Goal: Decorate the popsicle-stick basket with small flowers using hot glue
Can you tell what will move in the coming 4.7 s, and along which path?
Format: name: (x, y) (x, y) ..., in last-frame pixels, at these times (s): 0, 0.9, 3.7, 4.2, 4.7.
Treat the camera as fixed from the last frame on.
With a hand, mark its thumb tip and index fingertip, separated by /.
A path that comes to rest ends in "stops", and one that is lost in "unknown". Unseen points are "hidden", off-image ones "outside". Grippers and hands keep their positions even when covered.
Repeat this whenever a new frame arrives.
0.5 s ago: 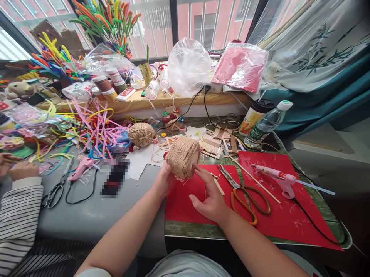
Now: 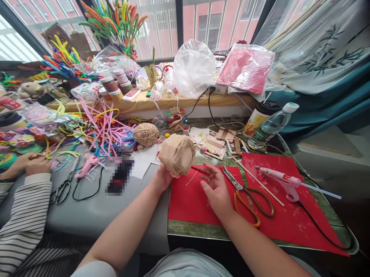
twine-wrapped popsicle-stick basket with flowers: (192, 158) (200, 160) (186, 170) (185, 165) (191, 169)
right hand: (204, 179)/(207, 165) (201, 181)/(220, 160) (192, 194)/(203, 167) (196, 188)/(202, 162) (203, 178)/(201, 166)

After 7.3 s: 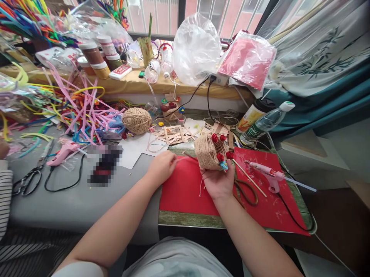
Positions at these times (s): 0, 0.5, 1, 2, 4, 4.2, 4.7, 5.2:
twine-wrapped popsicle-stick basket with flowers: (212, 152) (207, 153) (189, 162) (183, 156) hidden (175, 147) (187, 153) (186, 159)
thin red pencil: (186, 157) (199, 152) (211, 147) stops
left hand: (176, 160)/(175, 164) (160, 143)/(156, 141) (175, 157)/(177, 149) (170, 150)/(177, 144) unknown
right hand: (228, 157)/(220, 154) (221, 159)/(216, 155) (205, 165)/(204, 156) (193, 176)/(202, 153) (205, 168)/(202, 167) (194, 173)/(197, 157) (196, 169)/(200, 156) (197, 173)/(207, 155)

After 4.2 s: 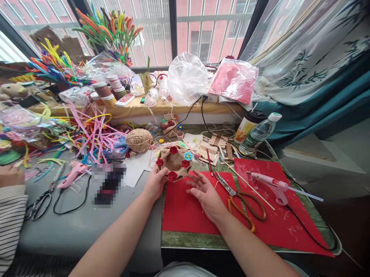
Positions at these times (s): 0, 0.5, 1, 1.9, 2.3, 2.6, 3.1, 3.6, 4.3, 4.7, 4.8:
twine-wrapped popsicle-stick basket with flowers: (174, 162) (186, 168) (185, 174) (183, 174) (182, 170) (184, 173) (184, 173) (186, 179) (190, 175) (181, 183) (179, 181)
left hand: (170, 167)/(168, 155) (178, 181)/(173, 157) (179, 185)/(175, 160) (182, 185)/(175, 162) (179, 183)/(169, 155) (178, 184)/(172, 160) (178, 185)/(170, 161) (184, 193)/(183, 174) (177, 187)/(168, 154) (179, 183)/(177, 166) (176, 179)/(174, 164)
right hand: (193, 187)/(196, 171) (195, 183)/(199, 170) (196, 187)/(204, 169) (194, 186)/(199, 169) (195, 183)/(201, 167) (196, 183)/(202, 167) (193, 187)/(202, 167) (188, 195)/(196, 173) (195, 191)/(208, 171) (187, 204)/(198, 176) (185, 207)/(198, 176)

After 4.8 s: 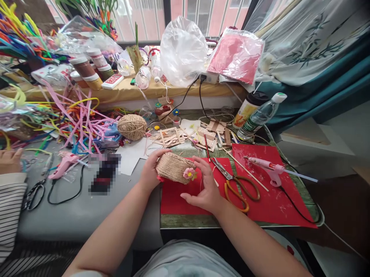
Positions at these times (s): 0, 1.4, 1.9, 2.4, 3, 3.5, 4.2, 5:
twine-wrapped popsicle-stick basket with flowers: (175, 168) (198, 150) (180, 152) (182, 156) (181, 157) (180, 159) (179, 159) (181, 163)
left hand: (172, 167)/(169, 151) (163, 152)/(165, 156) (176, 161)/(175, 153) (168, 153)/(177, 152) (167, 154)/(174, 152) (169, 159)/(173, 150) (168, 157)/(168, 149) (170, 160)/(168, 152)
right hand: (182, 193)/(194, 163) (206, 162)/(203, 154) (197, 169)/(195, 157) (193, 172)/(201, 156) (196, 165)/(200, 154) (189, 172)/(194, 157) stops

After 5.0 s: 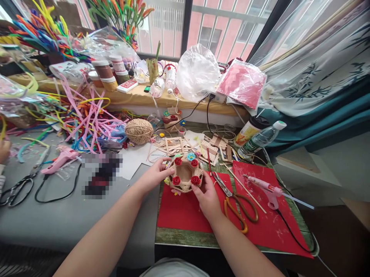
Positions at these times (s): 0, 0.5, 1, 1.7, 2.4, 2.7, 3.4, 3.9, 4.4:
left hand: (176, 169)/(173, 161) (177, 173)/(173, 162) (167, 157)/(162, 154) (164, 158)/(165, 161) (166, 162)/(165, 169) (160, 156)/(163, 161) (159, 156)/(161, 160) (124, 139)/(118, 135) (126, 149)/(128, 142)
right hand: (192, 184)/(199, 168) (193, 182)/(200, 167) (216, 181)/(214, 185) (215, 185)/(213, 186) (225, 217)/(227, 219) (224, 217)/(227, 218) (226, 211)/(228, 210) (221, 200)/(218, 203) (216, 200)/(213, 203)

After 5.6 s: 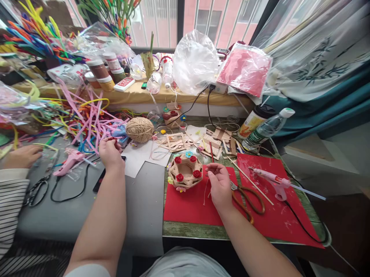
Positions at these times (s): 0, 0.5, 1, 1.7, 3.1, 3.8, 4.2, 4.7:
twine-wrapped popsicle-stick basket with flowers: (185, 172) (185, 172) (185, 172) (185, 172) (187, 169) (185, 170) (186, 168) (188, 164)
small red rose: (117, 145) (136, 142) (157, 150) (160, 155) (160, 155) hidden hidden hidden
small pink flower: hidden hidden hidden hidden (197, 190) (211, 170) (214, 175) (216, 174)
left hand: (114, 140)/(113, 139) (136, 142)/(134, 138) (153, 149)/(154, 146) (132, 145)/(130, 140) (182, 180)/(190, 180) (171, 156)/(170, 159) (172, 163)/(173, 159) (174, 164)/(176, 152)
right hand: (210, 170)/(211, 165) (204, 176)/(205, 170) (204, 176)/(205, 171) (204, 177)/(204, 172) (196, 197)/(195, 185) (211, 169)/(212, 171) (214, 174)/(214, 176) (215, 173)/(217, 175)

